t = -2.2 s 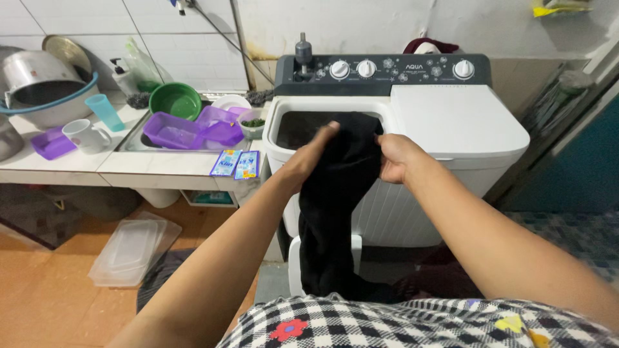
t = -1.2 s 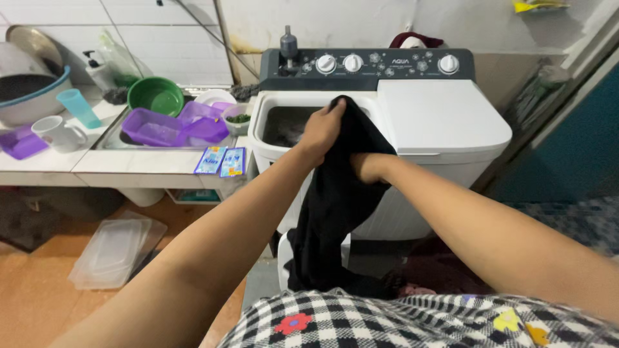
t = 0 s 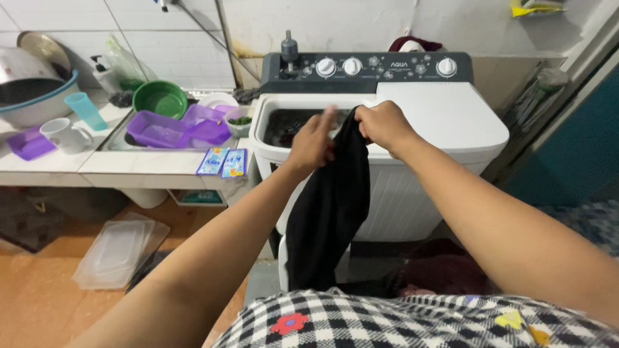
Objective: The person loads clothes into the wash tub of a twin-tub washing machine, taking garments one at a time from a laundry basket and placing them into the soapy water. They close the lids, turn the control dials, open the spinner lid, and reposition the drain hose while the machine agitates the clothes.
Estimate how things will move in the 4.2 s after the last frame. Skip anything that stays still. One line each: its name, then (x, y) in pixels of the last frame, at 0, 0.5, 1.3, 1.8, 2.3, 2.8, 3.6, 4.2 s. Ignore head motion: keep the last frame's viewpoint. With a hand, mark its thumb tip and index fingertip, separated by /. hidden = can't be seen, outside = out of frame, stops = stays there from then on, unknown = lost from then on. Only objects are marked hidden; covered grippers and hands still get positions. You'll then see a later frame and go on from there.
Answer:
black trousers: (329, 203) (352, 207) (339, 215) (334, 204) (331, 197) (322, 194) (312, 222) (339, 193)
left hand: (332, 112)/(332, 132) (331, 134)/(337, 142) (348, 138)/(334, 151) (332, 136)/(331, 145) (302, 119)/(311, 119) (321, 135)/(305, 124) (337, 130)/(341, 137) (312, 183)/(311, 184)
right hand: (357, 110)/(362, 129) (354, 122)/(361, 138) (345, 114)/(346, 135) (344, 122)/(338, 131) (345, 130)/(352, 135) (343, 122)/(334, 127) (353, 181)/(367, 155) (368, 116)/(370, 131)

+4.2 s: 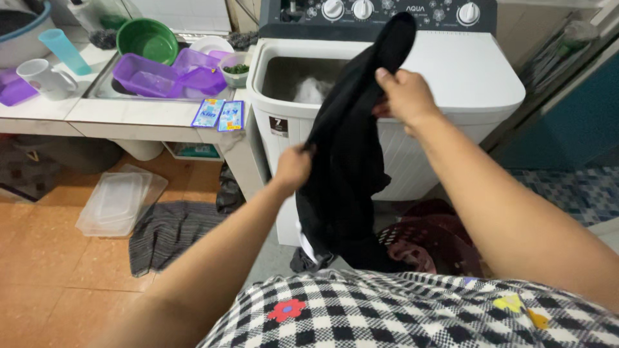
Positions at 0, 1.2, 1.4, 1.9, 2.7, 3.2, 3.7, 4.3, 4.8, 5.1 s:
black trousers: (343, 159) (347, 174) (351, 171) (341, 181) (318, 181) (328, 185) (324, 169) (340, 177) (312, 180) (321, 186)
left hand: (314, 148)/(313, 148) (306, 166)/(289, 179) (313, 134)/(315, 178) (293, 120)/(300, 115) (310, 89)/(326, 102) (302, 88)/(315, 102) (277, 130)/(274, 140) (300, 121)/(318, 122) (300, 110)/(313, 118) (299, 133)/(278, 123)
right hand: (381, 75)/(381, 92) (360, 91)/(358, 112) (359, 87)/(358, 116) (378, 140)/(390, 143) (346, 163)/(348, 167) (340, 164)/(341, 161) (365, 92)/(343, 107) (384, 100)/(378, 121) (339, 146)/(340, 141) (358, 109)/(352, 107)

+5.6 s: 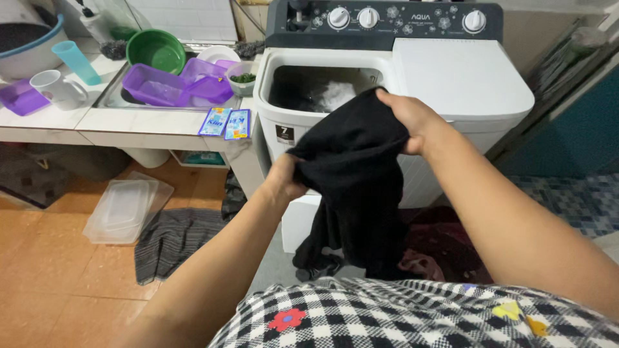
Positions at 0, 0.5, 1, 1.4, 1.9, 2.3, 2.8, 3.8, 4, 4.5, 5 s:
black trousers: (356, 179) (323, 194) (328, 200) (338, 189) (356, 197) (342, 192) (329, 189) (345, 187) (343, 183) (326, 199) (346, 165)
left hand: (306, 152)/(322, 148) (322, 114)/(340, 131) (314, 112)/(329, 136) (309, 158)/(300, 171) (348, 149)/(340, 151) (317, 127)/(332, 124) (313, 115)/(322, 131) (340, 117)/(349, 125) (327, 112)/(339, 121) (339, 128)/(341, 143) (353, 178)/(340, 151)
right hand: (377, 93)/(362, 108) (371, 133)/(360, 129) (354, 175)/(353, 169) (362, 107)/(350, 110) (373, 103)/(364, 113) (372, 140)/(379, 140) (352, 129)/(347, 138) (365, 121)/(371, 132) (375, 108)/(375, 108) (326, 158)/(339, 164) (376, 91)/(357, 97)

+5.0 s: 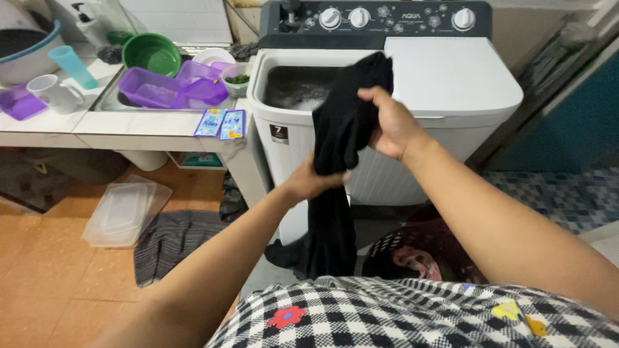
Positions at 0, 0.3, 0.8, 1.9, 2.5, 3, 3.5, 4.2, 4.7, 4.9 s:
black trousers: (337, 164) (333, 164) (329, 167) (329, 100) (334, 54) (323, 110) (306, 88) (307, 96) stops
left hand: (344, 177)/(331, 151) (313, 166)/(302, 164) (312, 169)/(289, 168) (275, 32)/(292, 48) (258, 40)/(263, 45) (272, 117)/(273, 119) (272, 121)/(274, 114) (270, 119)/(270, 111) (295, 164)/(274, 147) (302, 192)/(283, 177)
right hand: (363, 91)/(345, 97) (405, 78)/(386, 81) (435, 88)/(412, 95) (359, 111)/(354, 118) (364, 15)/(367, 6) (328, 141)/(336, 156) (341, 78)/(330, 67) (415, 129)/(406, 128) (447, 218)/(439, 221) (443, 231)/(439, 233)

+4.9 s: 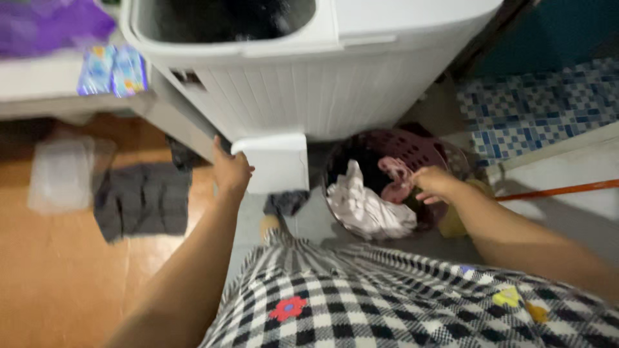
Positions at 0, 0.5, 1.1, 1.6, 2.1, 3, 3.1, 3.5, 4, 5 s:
cream shirt with navy sleeves: hidden hidden hidden (352, 161) (357, 161) (377, 170) (386, 164) (397, 147) (405, 130) (380, 127)
black garment: (368, 166) (368, 166) (392, 177) (381, 177) (396, 216) stops
left hand: (240, 157)/(215, 139) (295, 171)/(285, 155) (291, 161)/(285, 154) (303, 167)/(304, 164) (303, 161)/(305, 159) (321, 161)/(325, 165) (330, 159)/(334, 165) (346, 129)/(353, 134) (351, 100)/(362, 108) (306, 103)/(285, 86)
right hand: (413, 181)/(410, 183) (417, 190)/(414, 193) (387, 162)/(390, 164) (402, 200)/(404, 199) (366, 165)/(372, 155) (403, 161)/(390, 163) (408, 137)/(392, 142) (427, 94)/(401, 109) (426, 70)/(393, 91) (468, 63)/(450, 65)

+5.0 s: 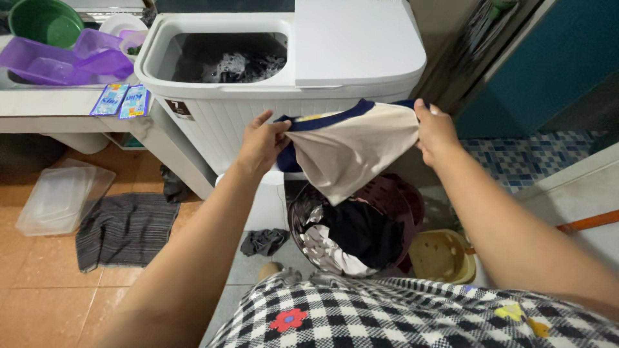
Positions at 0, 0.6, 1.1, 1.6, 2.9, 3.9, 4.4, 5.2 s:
cream shirt with navy sleeves: (348, 147) (315, 163) (242, 27) (220, 78) stops
black garment: (363, 230) (363, 230) (363, 230) (363, 230) (363, 230) (355, 199) (347, 205) (333, 234)
small white garment: hidden hidden hidden hidden hidden (366, 168) (341, 154) (303, 164)
navy patterned garment: hidden hidden hidden hidden hidden (396, 150) (396, 145) (381, 191)
left hand: (289, 125)/(274, 114) (227, 57)/(228, 65) outside (242, 131)/(247, 143) (297, 193)/(300, 197) (333, 186)/(333, 169) (311, 130)/(318, 132) (280, 108)/(297, 114)
right hand: (415, 100)/(405, 103) (358, 133)/(370, 142) outside (339, 166)/(338, 169) (350, 232)/(352, 224) (400, 167)/(412, 163) (410, 154)/(418, 150) (405, 154)/(411, 150)

